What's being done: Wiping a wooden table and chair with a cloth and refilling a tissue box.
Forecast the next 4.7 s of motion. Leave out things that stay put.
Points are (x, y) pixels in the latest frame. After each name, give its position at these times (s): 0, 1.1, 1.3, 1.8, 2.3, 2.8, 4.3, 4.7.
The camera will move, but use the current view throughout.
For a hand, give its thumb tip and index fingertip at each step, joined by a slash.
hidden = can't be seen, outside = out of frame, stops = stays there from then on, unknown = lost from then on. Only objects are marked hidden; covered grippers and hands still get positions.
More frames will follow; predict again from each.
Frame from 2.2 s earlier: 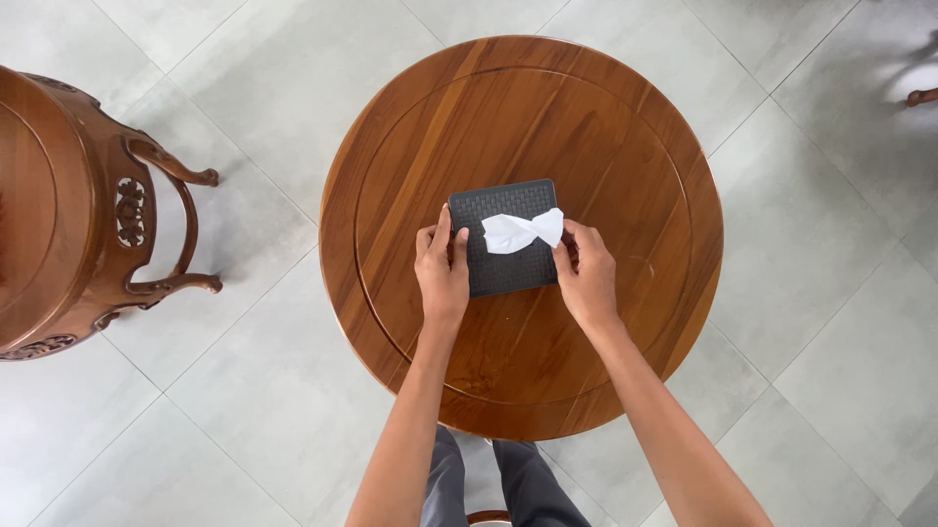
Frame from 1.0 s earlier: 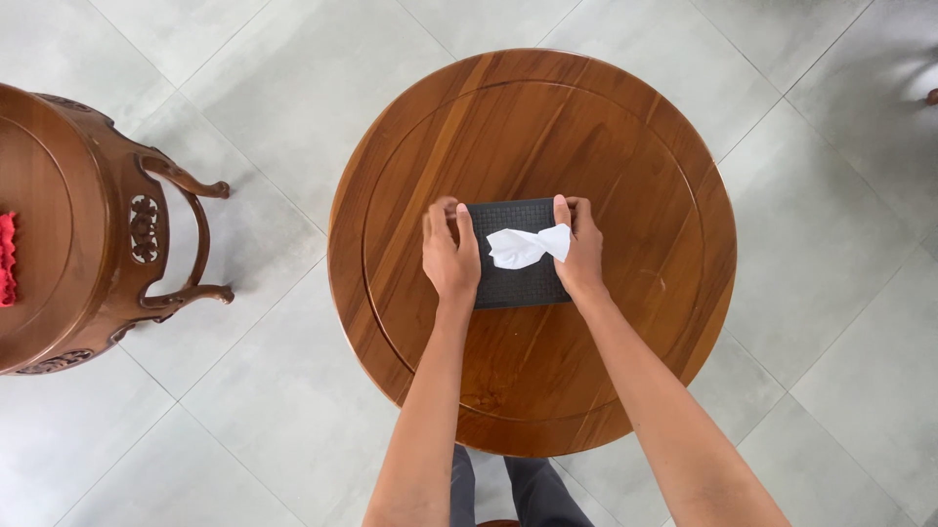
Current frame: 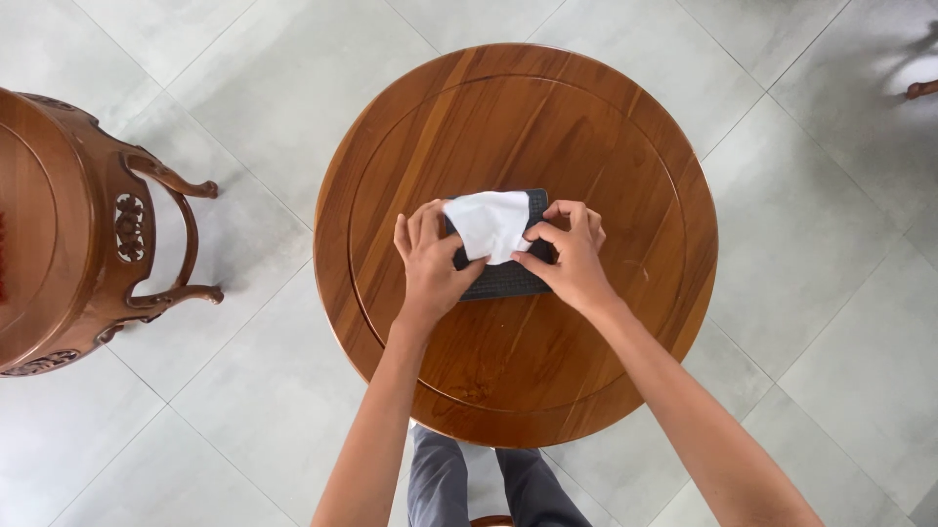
white tissue: (490, 225) (501, 228) (504, 236) (502, 252) (504, 235) (497, 218) (496, 228) (500, 232)
left hand: (486, 261)/(475, 242) (483, 249)/(481, 243) (485, 252)/(484, 244) (476, 260)/(484, 237) (472, 242)/(465, 233) (487, 243)/(479, 230) (487, 234)/(474, 202) (449, 246)/(431, 235)
right hand: (513, 261)/(527, 247) (519, 261)/(523, 248) (515, 251)/(540, 202) (529, 258)/(528, 241) (526, 235)/(532, 225) (509, 238)/(517, 224) (520, 234)/(516, 212) (543, 256)/(562, 238)

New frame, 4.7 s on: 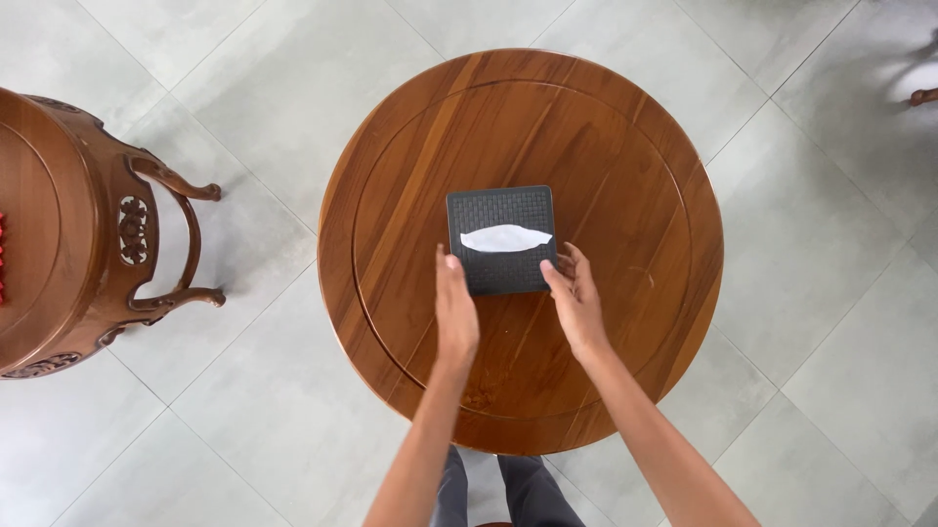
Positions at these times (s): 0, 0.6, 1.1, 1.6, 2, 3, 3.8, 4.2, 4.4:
dark woven tissue box: (501, 240) (529, 233) (543, 231) (550, 236) (550, 236) (550, 236) (550, 236) (554, 217) (551, 218)
white tissue: (504, 239) (535, 235) (559, 236) (571, 237) (571, 237) (571, 237) (571, 237) (572, 219) (569, 220)
left hand: (454, 253)/(435, 242) (470, 225)/(454, 196) (497, 243)/(482, 222) (492, 299)/(490, 293) (440, 364)/(449, 368) (460, 293)/(467, 277) (493, 206)/(474, 200) (500, 213)/(494, 212) (501, 213)/(489, 211)
right hand: (547, 263)/(566, 244) (562, 262)/(592, 237) (584, 248)/(597, 233) (674, 301)/(706, 285) (726, 393)/(716, 366) (684, 346)/(655, 336) (618, 258)/(598, 263) (578, 261)/(565, 262) (572, 263)/(563, 266)

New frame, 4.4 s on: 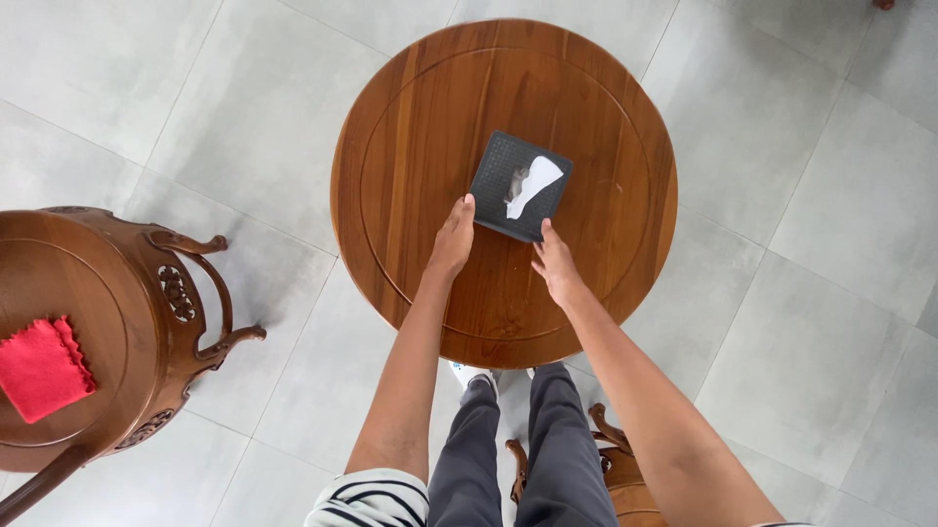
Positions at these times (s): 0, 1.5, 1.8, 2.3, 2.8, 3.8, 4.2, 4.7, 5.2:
carved wooden armchair: (66, 340) (66, 340) (66, 340) (66, 340) (66, 340) (70, 328) (62, 334) (41, 337) (46, 334)
left hand: (467, 197)/(461, 198) (333, 470)/(334, 472) outside outside outside outside outside outside outside
right hand: (546, 220)/(544, 225) (440, 400)/(429, 378) (328, 452)/(333, 427) (145, 526)/(176, 505) (36, 472)/(51, 457) outside outside outside outside/(78, 520)

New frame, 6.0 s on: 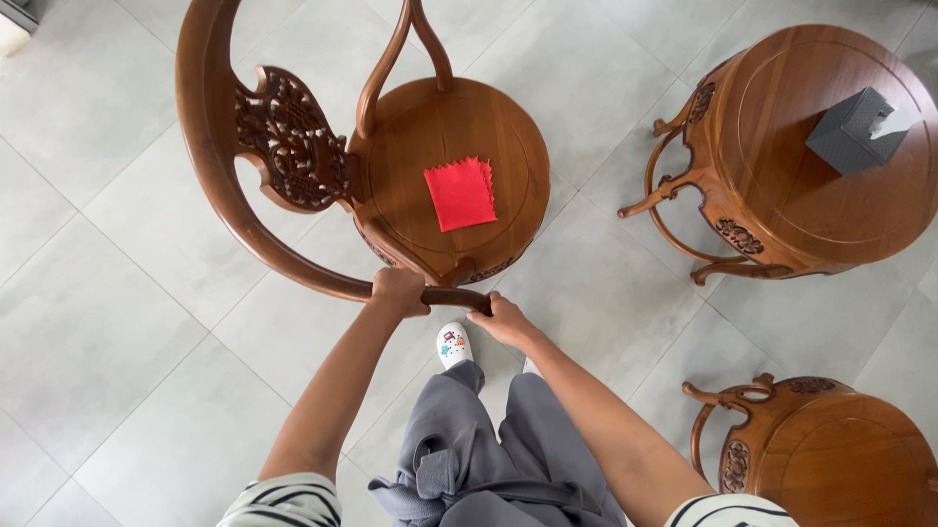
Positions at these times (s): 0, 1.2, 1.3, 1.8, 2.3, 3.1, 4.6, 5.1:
carved wooden armchair: (440, 176) (437, 183) (439, 183) (441, 186) (438, 221) stops
left hand: (420, 314)/(408, 300) (448, 318)/(404, 312) (447, 318)/(400, 314) (448, 319)/(413, 304) (472, 348)/(494, 305) (630, 448)/(676, 428) outside outside
right hand: (468, 314)/(486, 305) (469, 317)/(482, 302) (471, 319)/(483, 302) (480, 324)/(491, 307) (508, 350)/(517, 319) (814, 476)/(917, 457) outside outside

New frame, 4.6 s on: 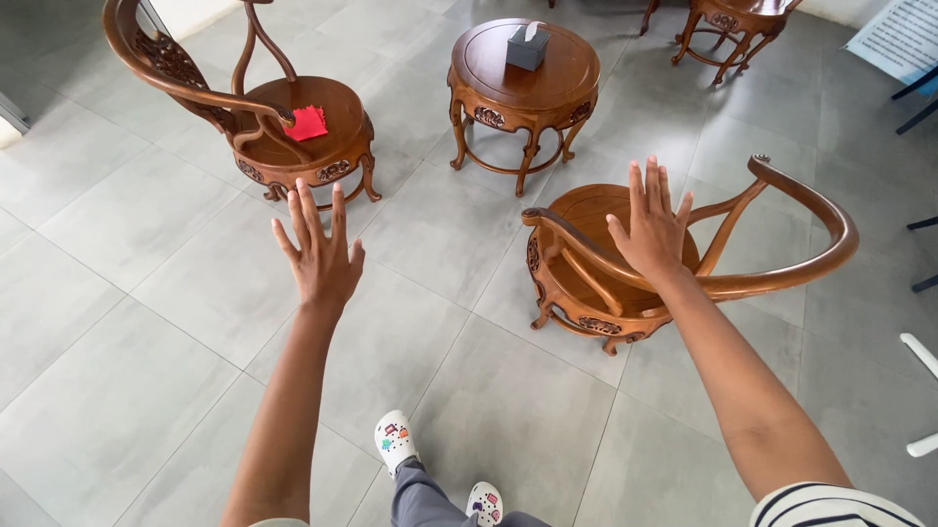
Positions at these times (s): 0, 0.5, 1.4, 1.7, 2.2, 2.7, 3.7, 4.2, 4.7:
red cloth: (305, 123) (305, 123) (305, 123) (305, 123) (305, 123) (305, 123) (284, 15) outside outside
left hand: (358, 245)/(336, 187) (367, 235)/(345, 180) (286, 131)/(286, 132) (276, 75)/(271, 78) (261, 49)/(257, 63) (294, 103)/(290, 104) (276, 16)/(274, 31) outside (182, 57)/(162, 46)
right hand: (608, 219)/(632, 165) (585, 221)/(608, 165) (442, 111)/(454, 64) (402, 52)/(405, 35) (329, 31)/(340, 43) (311, 96)/(315, 91) (287, 17)/(287, 9) outside (278, 0)/(273, 4)

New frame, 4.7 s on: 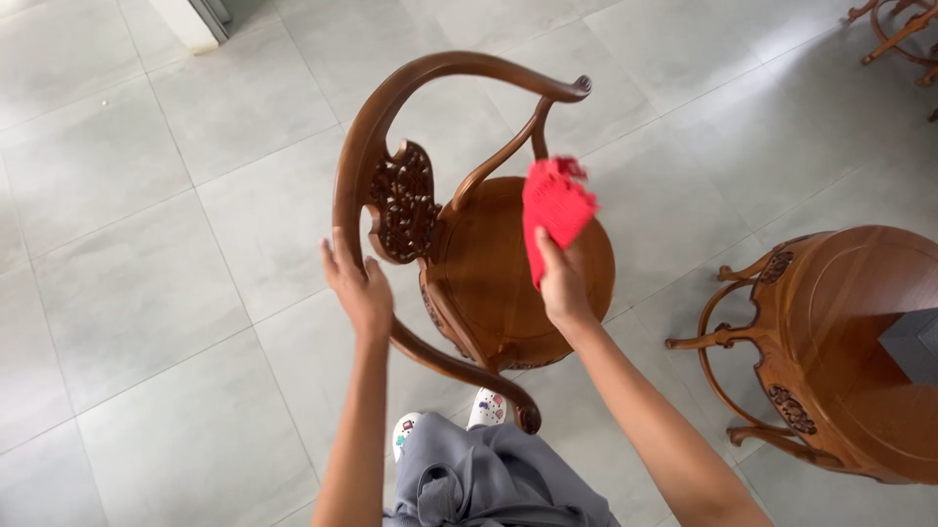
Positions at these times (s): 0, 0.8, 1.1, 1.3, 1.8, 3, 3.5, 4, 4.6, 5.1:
red cloth: (555, 214) (510, 369) (404, 329) (506, 381) (440, 347) (515, 371) (433, 330) (344, 260) (359, 126) (411, 51)
left hand: (363, 254)/(342, 227) (352, 268)/(330, 248) (359, 268)/(338, 247) (355, 270)/(336, 249) (350, 268)/(331, 249) (347, 270)/(330, 248) (360, 273)/(371, 261) (302, 212)/(316, 205) (329, 86)/(348, 91) (359, 85)/(370, 87)
right hand: (546, 230)/(535, 211) (482, 373)/(496, 344) (379, 339)/(391, 300) (471, 392)/(494, 359) (414, 377)/(423, 333) (482, 358)/(502, 333) (421, 357)/(416, 310) (352, 311)/(330, 269) (342, 174)/(338, 126) (387, 74)/(392, 50)

